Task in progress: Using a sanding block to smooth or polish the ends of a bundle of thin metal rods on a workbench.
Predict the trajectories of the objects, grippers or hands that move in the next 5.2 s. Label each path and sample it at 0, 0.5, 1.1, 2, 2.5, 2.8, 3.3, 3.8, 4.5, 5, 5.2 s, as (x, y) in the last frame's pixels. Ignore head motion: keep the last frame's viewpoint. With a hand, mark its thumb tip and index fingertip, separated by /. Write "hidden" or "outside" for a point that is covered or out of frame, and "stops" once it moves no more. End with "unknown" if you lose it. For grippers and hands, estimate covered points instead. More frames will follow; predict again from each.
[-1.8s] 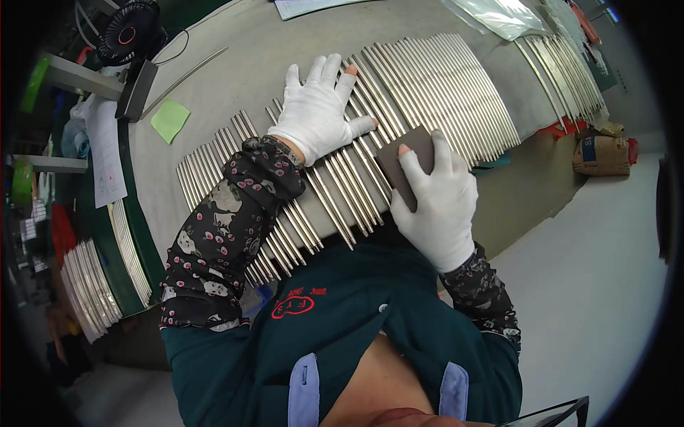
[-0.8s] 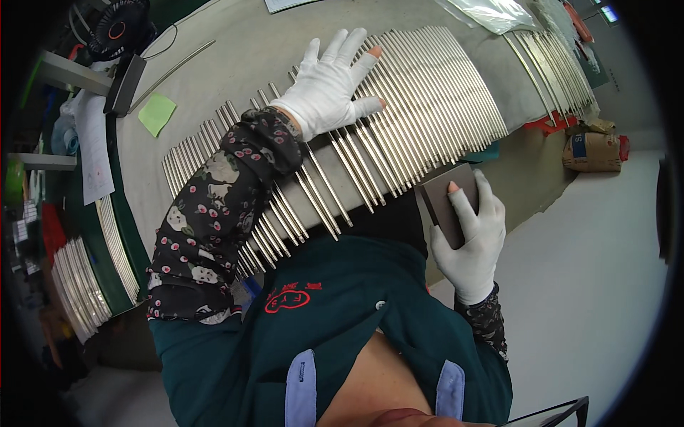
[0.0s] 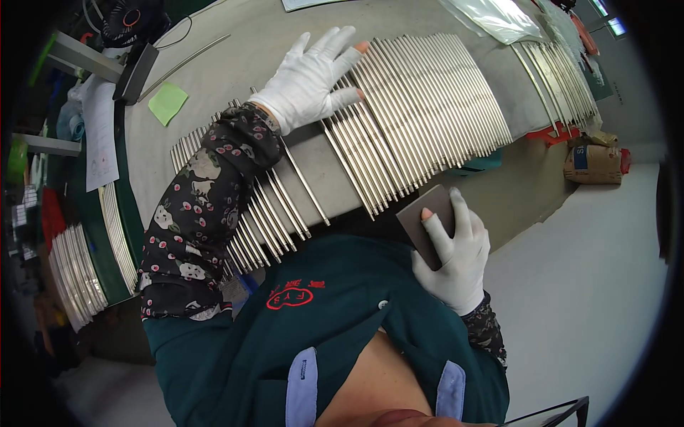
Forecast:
dark brown sanding block: (429, 224) (405, 227) (424, 221) (454, 196) (458, 174) (461, 183) (467, 194) (426, 210) (397, 204) (422, 220) (397, 212)
bundle of thin metal rods: (256, 203) (256, 203) (256, 203) (256, 203) (242, 194) (283, 174) (305, 163) (301, 166) (296, 166) stops
left hand: (363, 99)/(364, 47) (331, 100)/(329, 57) (330, 124)/(340, 77) (350, 122)/(360, 54) (243, 204)/(247, 143) (323, 158)/(335, 97) (296, 98)/(305, 59) (316, 145)/(332, 96) (314, 146)/(334, 101) (310, 150)/(327, 102) (304, 152)/(323, 104)
right hand: (422, 251)/(427, 210) (396, 255)/(401, 214) (415, 249)/(422, 206) (440, 220)/(454, 176) (448, 194)/(460, 151) (448, 205)/(462, 162) (453, 215)/(471, 175) (416, 239)/(423, 195) (392, 227)/(393, 186) (415, 245)/(419, 204) (395, 237)/(394, 196)

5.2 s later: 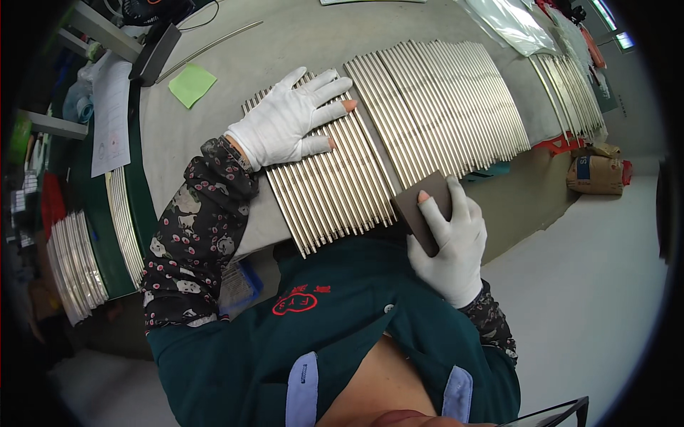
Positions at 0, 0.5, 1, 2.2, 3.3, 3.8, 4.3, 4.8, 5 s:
dark brown sanding block: (423, 210) (459, 217) (449, 211) (432, 217) (422, 205) (411, 213) (385, 178) (415, 220) (406, 216)
bundle of thin metal rods: (321, 160) (321, 161) (324, 157) (315, 164) (316, 162) (309, 166) stops
left hand: (331, 147)/(353, 100) (332, 147)/(351, 101) (346, 143)/(363, 96) (330, 148)/(350, 103) (337, 145)/(358, 100) (339, 156)/(356, 104) (325, 166)/(344, 118) unknown
right hand: (419, 235)/(422, 194) (447, 243)/(460, 204) (436, 238)/(451, 195) (424, 245)/(431, 202) (413, 234)/(418, 191) (407, 242)/(410, 196) (381, 208)/(385, 163) (409, 249)/(411, 206) (399, 247)/(403, 203)

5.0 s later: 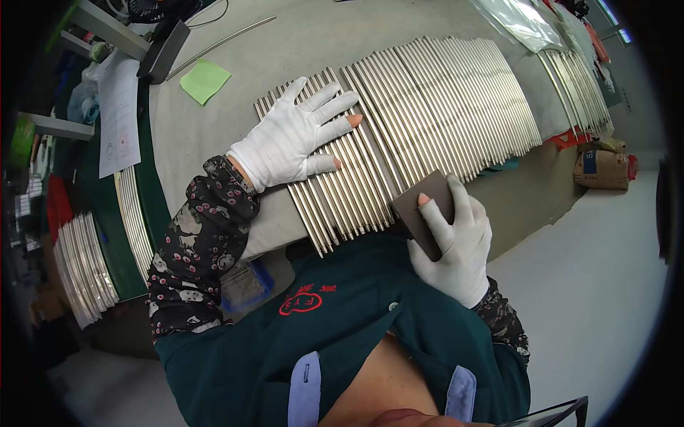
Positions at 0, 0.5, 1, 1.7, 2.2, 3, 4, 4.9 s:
dark brown sanding block: (423, 211) (400, 171) (423, 213) (399, 177) (422, 209) (410, 206) (407, 207) (430, 209)
left hand: (340, 168)/(356, 117) (339, 166)/(358, 118) (329, 168)/(348, 120) (334, 172)/(346, 118) (343, 172)/(359, 119) (336, 173)/(352, 120) (338, 179)/(354, 124) (333, 181)/(348, 126)
right hand: (416, 242)/(421, 198) (396, 201)/(398, 155) (418, 244)/(421, 200) (398, 206)/(396, 162) (420, 241)/(420, 197) (410, 238)/(406, 194) (406, 227)/(400, 184) (428, 238)/(427, 195)

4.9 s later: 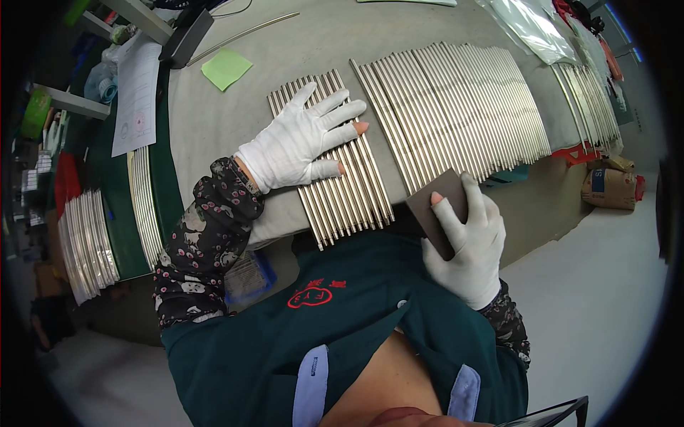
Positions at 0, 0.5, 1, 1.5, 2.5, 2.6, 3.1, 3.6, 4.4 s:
dark brown sanding block: (438, 210) (396, 164) (439, 201) (394, 180) (389, 174) (404, 214) (392, 180) (421, 213) (402, 214)
left hand: (346, 177)/(364, 124) (350, 174)/(368, 123) (347, 175)/(364, 125) (343, 172)/(363, 125) (338, 179)/(356, 130) (337, 182)/(356, 133) (337, 178)/(359, 130) (331, 179)/(350, 133) (337, 179)/(348, 133)
right hand: (435, 240)/(437, 196) (395, 195)/(396, 151) (433, 226)/(438, 185) (392, 213)/(393, 168) (391, 204)/(388, 157) (403, 243)/(398, 201) (393, 208)/(389, 163) (422, 242)/(419, 199) (403, 239)/(397, 199)

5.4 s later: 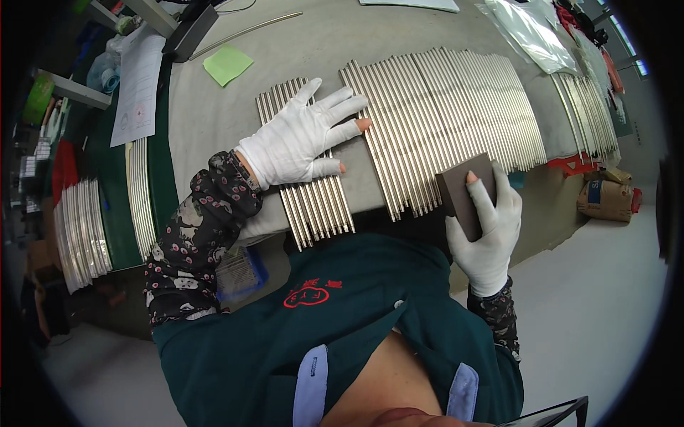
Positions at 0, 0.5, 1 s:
dark brown sanding block: (467, 193) (449, 194) (423, 206)
bundle of thin metal rods: (305, 163) (315, 160) (324, 156)
left hand: (343, 169)/(360, 121) (335, 146)/(355, 102) (360, 144)/(376, 98)
right hand: (456, 219)/(472, 176) (438, 222)/(450, 176) (417, 237)/(420, 191)

